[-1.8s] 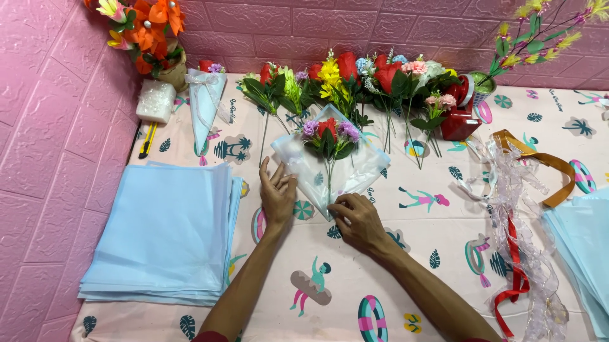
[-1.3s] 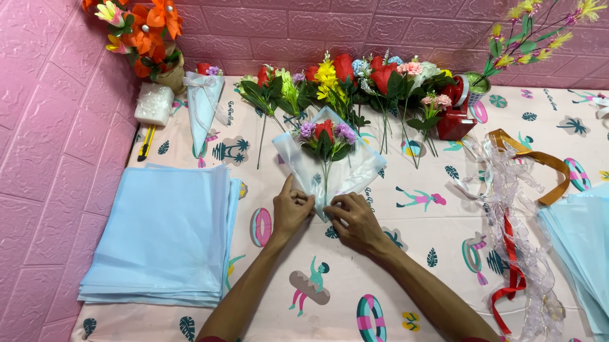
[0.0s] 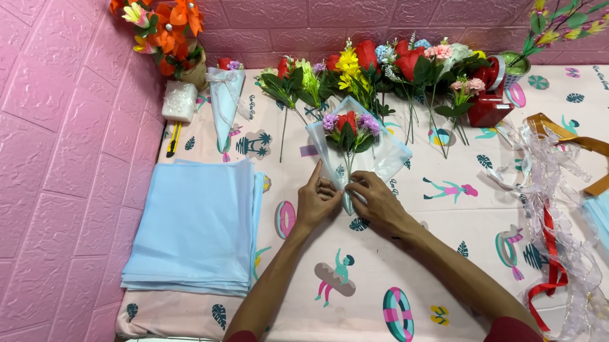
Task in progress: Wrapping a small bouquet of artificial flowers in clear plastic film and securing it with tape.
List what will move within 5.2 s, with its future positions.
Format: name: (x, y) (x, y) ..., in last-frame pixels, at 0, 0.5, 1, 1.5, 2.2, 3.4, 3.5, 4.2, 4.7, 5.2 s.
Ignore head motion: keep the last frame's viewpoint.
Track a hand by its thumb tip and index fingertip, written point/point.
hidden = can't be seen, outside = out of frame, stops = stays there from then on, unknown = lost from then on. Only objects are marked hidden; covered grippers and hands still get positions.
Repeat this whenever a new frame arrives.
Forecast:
translucent light blue wrapping film: (350, 165) (350, 164) (340, 158) (353, 161) (354, 165) (349, 169) (351, 171) (349, 163) stops
small red and purple flower bouquet: (349, 129) (355, 129) (353, 129) (354, 130) (359, 131) (347, 121) (349, 124) (361, 142) (359, 140) (355, 127)
left hand: (341, 193)/(318, 159) (349, 203)/(337, 165) (335, 192)/(317, 163) (343, 197)/(329, 162) (349, 214)/(341, 171) (352, 214)/(366, 206) (354, 215)/(367, 206) (355, 220)/(364, 211) (345, 216)/(361, 205) (352, 213)/(350, 197)
right hand: (353, 194)/(345, 187) (355, 202)/(347, 197) (345, 174)/(334, 165) (352, 195)/(347, 192) (355, 198)/(348, 190) (346, 135)/(342, 134) (325, 126)/(327, 118) (326, 124)/(319, 118) (332, 127)/(334, 120) (372, 124)/(373, 122)

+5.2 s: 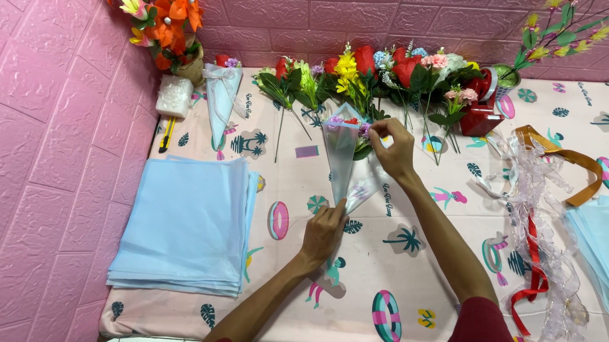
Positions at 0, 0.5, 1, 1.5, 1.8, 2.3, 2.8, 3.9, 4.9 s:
translucent light blue wrapping film: (344, 163) (347, 164) (349, 167) (341, 167) (341, 168) (357, 161) (358, 164) (351, 166) (353, 151)
small red and purple flower bouquet: (352, 131) (362, 138) (352, 134) (333, 136) (343, 134) (361, 131) (374, 130) (358, 126) (376, 123)
left hand: (346, 216)/(345, 201) (343, 219)/(343, 209) (341, 219)/(340, 205) (341, 222)/(336, 204) (342, 224)/(338, 208) (332, 222)/(326, 201) (326, 220)/(322, 216) (328, 231)/(324, 228) (314, 199)/(311, 200)
right hand: (369, 129)/(370, 127) (352, 202)/(348, 205) (368, 159)/(362, 155) (334, 147)/(335, 138) (331, 149)/(331, 133) (357, 143)/(358, 141) (370, 143)/(373, 144) (352, 131)/(361, 138) (374, 140)/(376, 134)

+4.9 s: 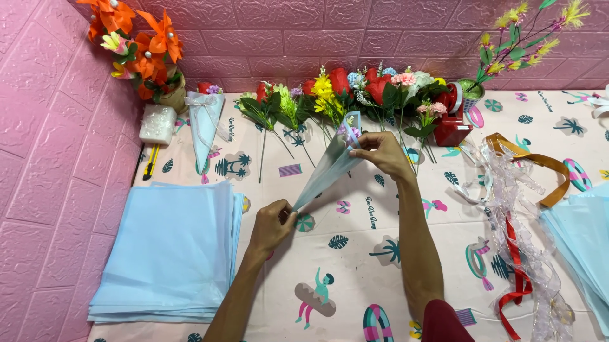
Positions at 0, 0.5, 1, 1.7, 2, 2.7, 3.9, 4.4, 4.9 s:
translucent light blue wrapping film: (330, 165) (339, 169) (341, 176) (344, 173) (343, 175) (334, 195) (335, 227) (332, 221) (307, 161)
small red and purple flower bouquet: (349, 138) (354, 133) (350, 139) (356, 135) (354, 137) (329, 152) (303, 192) (284, 174) (266, 157)
left hand: (296, 214)/(293, 215) (313, 223)/(309, 223) (318, 233)/(313, 234) (320, 229)/(317, 231) (321, 232)/(317, 235) (306, 209)/(302, 188) (306, 207)/(307, 185) (310, 208)/(303, 202) (281, 172)/(280, 170)
right hand: (349, 154)/(350, 147) (351, 142)/(355, 144) (346, 144)/(347, 147) (354, 143)/(355, 145) (350, 142)/(353, 146) (327, 170)/(329, 166) (305, 213)/(312, 189) (312, 203)/(305, 188) (345, 143)/(349, 143)

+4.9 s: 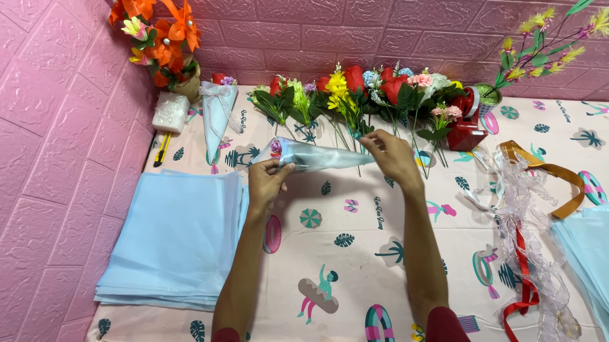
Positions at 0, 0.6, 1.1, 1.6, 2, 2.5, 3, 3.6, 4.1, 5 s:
translucent light blue wrapping film: (319, 157) (337, 158) (336, 163) (340, 164) (344, 171) (352, 183) (351, 183) (341, 149) (336, 145) (340, 150)
small red and purple flower bouquet: (279, 150) (298, 162) (297, 168) (303, 172) (305, 172) (313, 174) stops
left hand: (292, 166)/(291, 164) (316, 177)/(312, 177) (320, 181)/(317, 181) (324, 188)/(320, 185) (323, 190)/(320, 187) (330, 197)/(319, 198) (329, 195)/(319, 195) (326, 173)/(322, 172) (330, 171)/(326, 172) (324, 171)/(320, 172)
right hand: (359, 141)/(363, 141) (388, 138)/(388, 145) (385, 139)/(384, 147) (385, 138)/(387, 146) (444, 136)/(447, 139) (479, 124)/(480, 128) (482, 134)/(478, 140) (426, 137)/(428, 129) (334, 171)/(345, 166) (324, 181)/(338, 187)

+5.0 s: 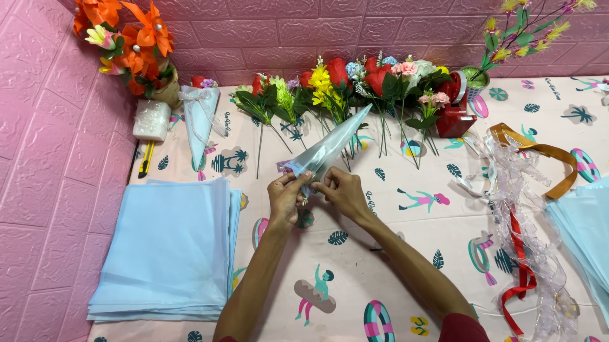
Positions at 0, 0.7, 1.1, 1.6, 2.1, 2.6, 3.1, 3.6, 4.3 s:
translucent light blue wrapping film: (325, 150) (332, 233) (324, 171) (341, 154) (344, 156) (350, 162) (353, 169) (353, 172) (352, 175)
small red and purple flower bouquet: (299, 177) (313, 196) (346, 138) (370, 126) (366, 135) (378, 140) (374, 140) (372, 141) (368, 137)
left hand: (310, 173)/(307, 174) (307, 219)/(313, 213) (305, 178)/(291, 148) (305, 193)/(309, 192) (293, 193)/(297, 185) (311, 201)/(317, 203) (311, 210)/(317, 214) (318, 221)/(319, 220) (332, 235)/(332, 225)
right hand: (311, 184)/(326, 189) (323, 209)/(311, 191) (345, 157)/(347, 154) (370, 144)/(372, 148) (371, 140)/(377, 142) (385, 131)/(386, 130) (391, 151)/(392, 152) (380, 159)/(384, 158) (373, 146)/(376, 155)

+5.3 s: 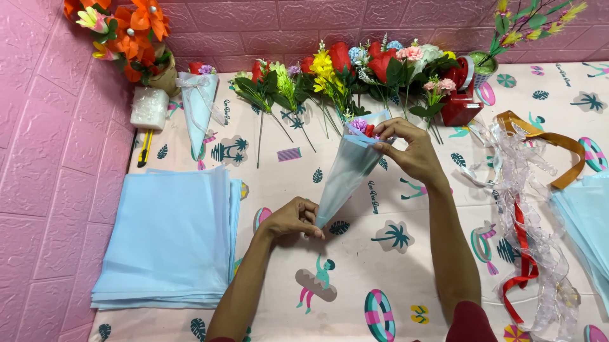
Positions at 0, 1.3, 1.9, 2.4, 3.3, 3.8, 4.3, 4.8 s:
translucent light blue wrapping film: (349, 169) (348, 149) (360, 145) (369, 156) (364, 165) (359, 165) (373, 176) (357, 162)
small red and purple flower bouquet: (363, 129) (362, 112) (379, 120) (397, 129) (390, 130) (375, 126) (404, 152) (378, 128)
left hand: (323, 238)/(320, 228) (336, 211)/(332, 214) (320, 197)/(321, 188) (330, 207)/(336, 205) (336, 228)/(339, 225) (325, 233)/(326, 232) (329, 226)/(334, 223) (329, 222)/(331, 218)
right hand: (374, 144)/(378, 144) (375, 129)/(376, 123) (385, 130)/(392, 133) (385, 142)/(390, 137) (382, 128)/(381, 122) (409, 125)/(408, 136) (418, 118)/(419, 117) (392, 141)/(394, 139)

